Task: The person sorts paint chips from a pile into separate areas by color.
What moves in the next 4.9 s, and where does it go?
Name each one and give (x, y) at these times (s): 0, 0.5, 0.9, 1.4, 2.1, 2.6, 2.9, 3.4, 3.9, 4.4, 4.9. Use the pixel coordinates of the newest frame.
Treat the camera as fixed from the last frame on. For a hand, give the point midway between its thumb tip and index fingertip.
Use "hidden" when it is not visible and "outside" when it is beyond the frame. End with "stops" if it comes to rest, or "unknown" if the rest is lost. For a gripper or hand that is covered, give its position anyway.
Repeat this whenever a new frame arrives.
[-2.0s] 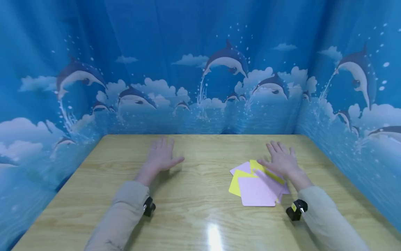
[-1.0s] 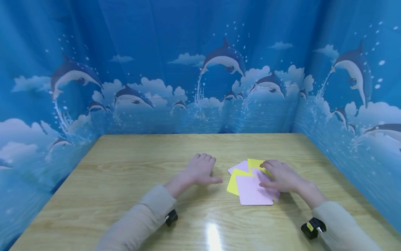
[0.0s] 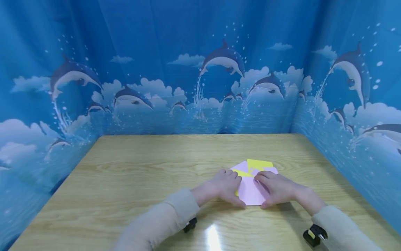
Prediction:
pink paint chip: (253, 191) (253, 191) (253, 191) (250, 189) (236, 182) (225, 177) (218, 175) (205, 173) (192, 170) (187, 165) (186, 168)
left hand: (242, 193) (244, 196) (245, 196) (240, 193) (228, 187) (218, 181) (211, 179) (199, 177) (187, 173) (183, 167) (183, 170)
right hand: (258, 192) (257, 193) (257, 194) (255, 191) (241, 185) (231, 180) (224, 179) (211, 176) (199, 173) (194, 168) (193, 171)

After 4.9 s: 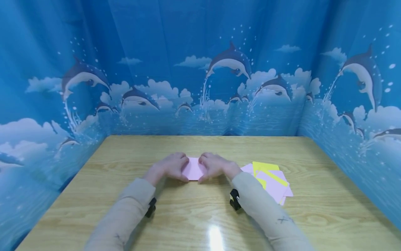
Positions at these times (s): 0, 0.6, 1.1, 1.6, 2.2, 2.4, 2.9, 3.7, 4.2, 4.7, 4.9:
yellow paint chip: (262, 183) (262, 183) (262, 183) (262, 183) (262, 183) (262, 183) (262, 183) (250, 189) stops
left hand: (188, 171) (188, 172) (190, 167) (200, 166) (217, 171) (222, 171) (234, 180) (244, 188) stops
right hand: (198, 172) (198, 172) (203, 168) (217, 166) (236, 170) (242, 173) (250, 184) (255, 194) stops

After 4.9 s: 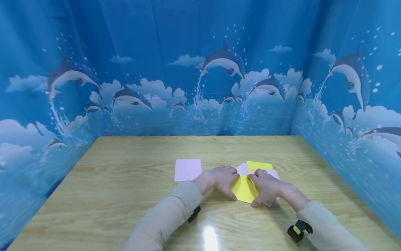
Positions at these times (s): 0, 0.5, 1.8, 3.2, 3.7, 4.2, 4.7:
yellow paint chip: (244, 189) (244, 188) (244, 189) (218, 184) (205, 188) (195, 195) (189, 200)
left hand: (238, 188) (238, 188) (238, 189) (212, 188) (199, 192) (188, 200) (182, 206)
right hand: (250, 192) (249, 191) (249, 191) (223, 187) (211, 190) (200, 197) (194, 203)

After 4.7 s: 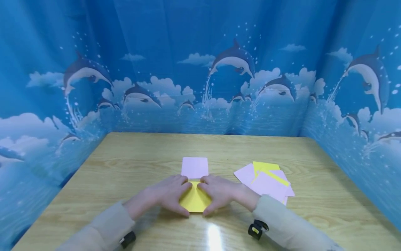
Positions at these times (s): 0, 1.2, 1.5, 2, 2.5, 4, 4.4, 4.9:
yellow paint chip: (195, 197) (196, 197) (191, 190) stops
left hand: (188, 203) (189, 202) (192, 194) (204, 186) (220, 180) (260, 190) (258, 192) (260, 193)
right hand: (200, 200) (199, 201) (207, 190) (226, 184) (246, 182) (270, 194) stops

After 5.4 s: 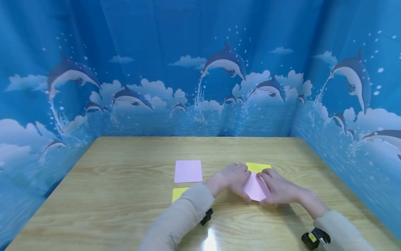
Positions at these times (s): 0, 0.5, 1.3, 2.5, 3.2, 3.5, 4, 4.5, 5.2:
pink paint chip: (255, 187) (244, 183) (224, 177) (195, 168) (189, 169) (190, 171) stops
left hand: (250, 188) (237, 184) (217, 179) (188, 170) (184, 170) (184, 171) (183, 173) (184, 171) (196, 168)
right hand: (258, 190) (250, 185) (230, 179) (201, 168) (195, 169) (194, 170) (194, 171) (195, 170) (208, 167)

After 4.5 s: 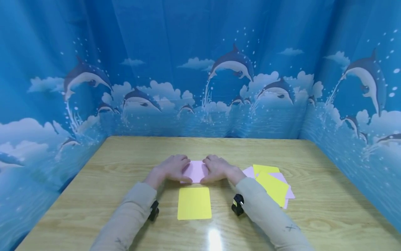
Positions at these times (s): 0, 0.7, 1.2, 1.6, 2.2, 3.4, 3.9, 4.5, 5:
yellow paint chip: (273, 187) (273, 187) (273, 187) (273, 187) (273, 187) (267, 189) (265, 193) (267, 190) (260, 187)
left hand: (191, 171) (203, 168) (216, 173) (226, 176) (242, 182) (263, 194) (263, 194) (266, 190) (259, 188)
right hand: (201, 171) (215, 167) (232, 169) (247, 173) (267, 181) (271, 193) (270, 196) (270, 193) (266, 190)

